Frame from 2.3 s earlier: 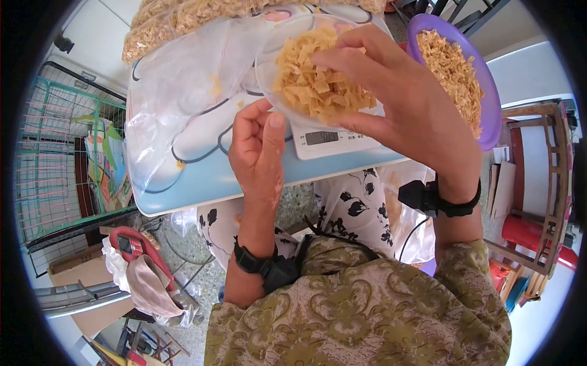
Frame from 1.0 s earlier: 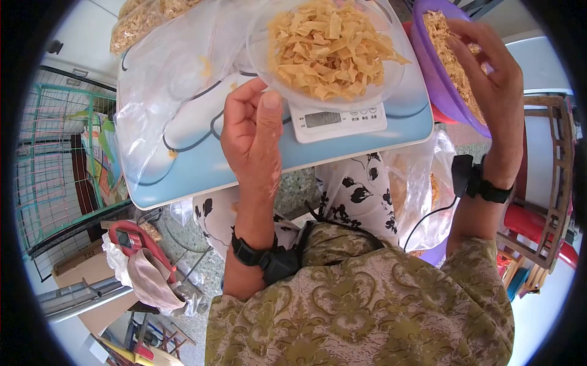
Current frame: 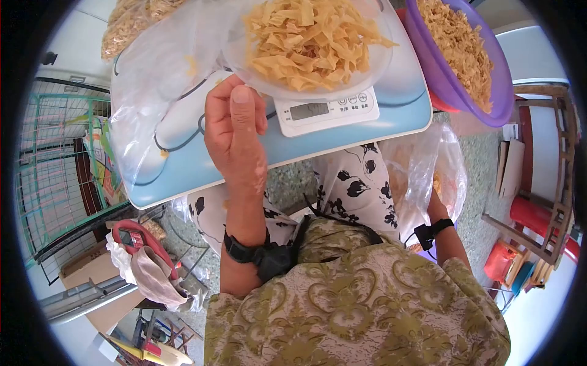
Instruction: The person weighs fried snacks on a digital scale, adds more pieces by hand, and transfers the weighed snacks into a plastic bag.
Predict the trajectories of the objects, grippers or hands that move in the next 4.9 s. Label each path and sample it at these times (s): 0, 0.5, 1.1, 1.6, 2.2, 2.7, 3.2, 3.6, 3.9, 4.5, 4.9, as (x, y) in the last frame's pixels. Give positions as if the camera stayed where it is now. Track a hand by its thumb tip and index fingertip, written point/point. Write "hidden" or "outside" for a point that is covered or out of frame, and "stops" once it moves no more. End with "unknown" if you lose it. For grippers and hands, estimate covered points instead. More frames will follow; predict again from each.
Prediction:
handful of fried snack strips: hidden hidden hidden hidden hidden hidden (452, 165) (474, 158) (488, 99) outside (304, 1)
right hand: (420, 178)/(413, 175) (420, 177)/(410, 174) (423, 178)/(412, 174) (423, 178)/(412, 173) (425, 175)/(413, 172) (429, 168)/(428, 164) (461, 167)/(459, 162) (481, 156)/(478, 143) (499, 103)/(494, 82) outside (329, 6)/outside

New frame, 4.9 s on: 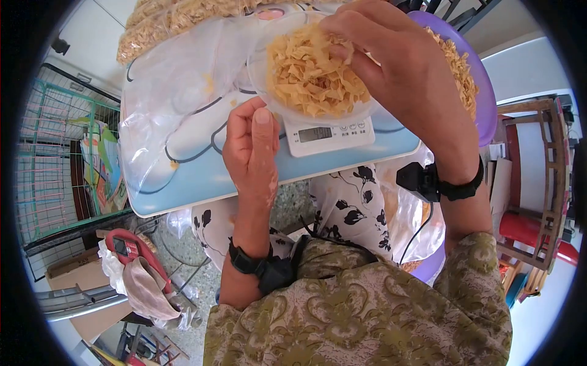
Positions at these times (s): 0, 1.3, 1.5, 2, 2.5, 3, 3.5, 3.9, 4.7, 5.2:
right hand: (347, 47)/(339, 25) (383, 39)/(372, 17) (386, 39)/(375, 17) (392, 38)/(381, 18) (393, 44)/(385, 25) (390, 45)/(382, 21) (387, 44)/(383, 23) (393, 44)/(388, 21) (346, 59)/(325, 25) (361, 20)/(356, 0)

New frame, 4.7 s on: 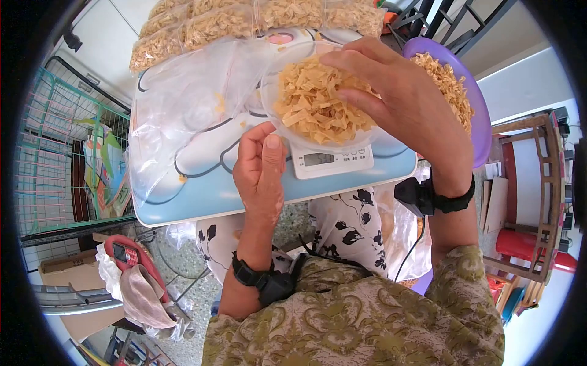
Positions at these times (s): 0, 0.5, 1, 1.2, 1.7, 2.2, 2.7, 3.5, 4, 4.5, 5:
small pinch of fried snack strips: hidden (356, 47) (384, 55) (392, 56) (481, 77) (485, 92) hidden hidden hidden hidden hidden
right hand: (352, 92)/(335, 59) (368, 58)/(364, 39) (400, 34)/(389, 29) (410, 31)/(396, 27) (482, 86)/(483, 78) (485, 96)/(489, 93) (473, 99)/(479, 91) (379, 124)/(379, 118) (378, 128)/(379, 121) (373, 128)/(376, 126) (374, 128)/(378, 126)

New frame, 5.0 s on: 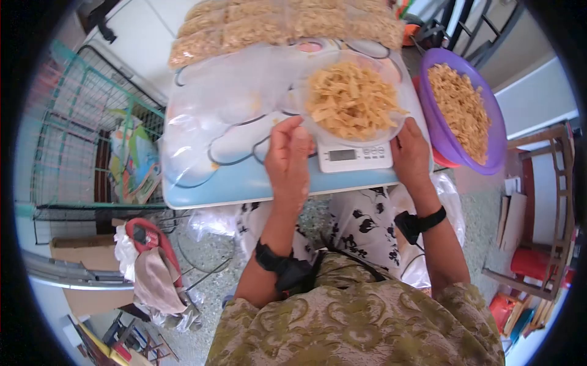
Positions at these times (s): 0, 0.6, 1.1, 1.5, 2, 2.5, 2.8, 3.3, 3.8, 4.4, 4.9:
clear plastic zip bag: (190, 145) (190, 145) (190, 145) (193, 143) (159, 153) (169, 169) (151, 171) (296, 218) (334, 239) (333, 253) (334, 239)
left hand: (301, 127)/(302, 119) (229, 141)/(205, 132) (220, 159)/(209, 156) (183, 174)/(169, 174) (145, 190)/(148, 188) (144, 195)/(147, 188) (134, 216)/(138, 207) (246, 216)/(252, 216) (315, 233)/(321, 230) (319, 270)/(322, 243) (314, 247)/(309, 248)
right hand: (393, 131)/(396, 129) (394, 131)/(396, 129) (394, 131)/(396, 129) (394, 132)/(396, 129) (394, 131)/(395, 127) (394, 131)/(393, 125) (395, 131)/(394, 124) (410, 150)/(408, 140) (346, 261)/(342, 244) (358, 262)/(353, 254) (369, 245)/(383, 226)

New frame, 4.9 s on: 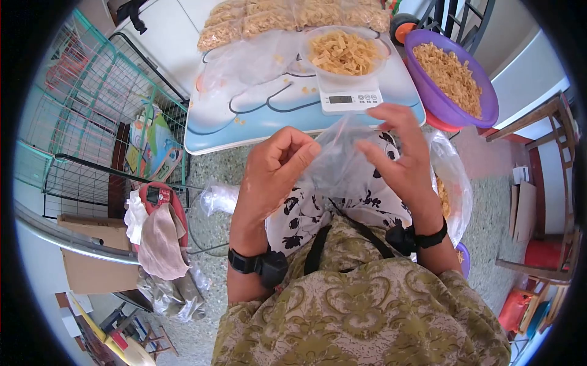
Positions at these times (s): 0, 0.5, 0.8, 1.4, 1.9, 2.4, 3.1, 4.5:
clear plastic zip bag: (338, 160) (330, 151) (323, 145) (326, 137) (333, 150) (324, 161) (311, 147) (287, 129)
left hand: (316, 149)/(313, 154) (312, 154)/(306, 154) (295, 137)/(289, 139) (305, 135)/(299, 136) (327, 152)/(323, 150) (305, 140)/(303, 139) (305, 150)/(296, 158) (314, 146)/(311, 142)
right hand: (365, 139)/(374, 118) (340, 158)/(340, 153) (349, 159)/(348, 139) (339, 178)/(325, 152) (335, 177)/(334, 168) (342, 161)/(341, 136) (328, 131)/(330, 116) (323, 180)/(311, 160)

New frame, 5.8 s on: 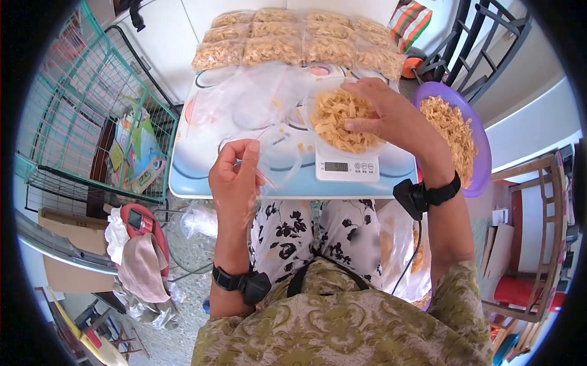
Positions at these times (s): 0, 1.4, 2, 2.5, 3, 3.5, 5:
clear plastic zip bag: (278, 156) (285, 155) (285, 156) (285, 157) (284, 159) (286, 160) (292, 160)
small bunch of fried snack strips: hidden hidden (366, 103) (385, 79) (363, 106) hidden hidden
large handful of fried snack strips: hidden hidden hidden hidden hidden (359, 115) (341, 107)
right hand: (354, 118)/(347, 85) (361, 115)/(365, 83) (373, 99)/(374, 90) (396, 73)/(395, 70) (371, 106)/(373, 95) (372, 124)/(364, 91) (356, 119)/(361, 106)

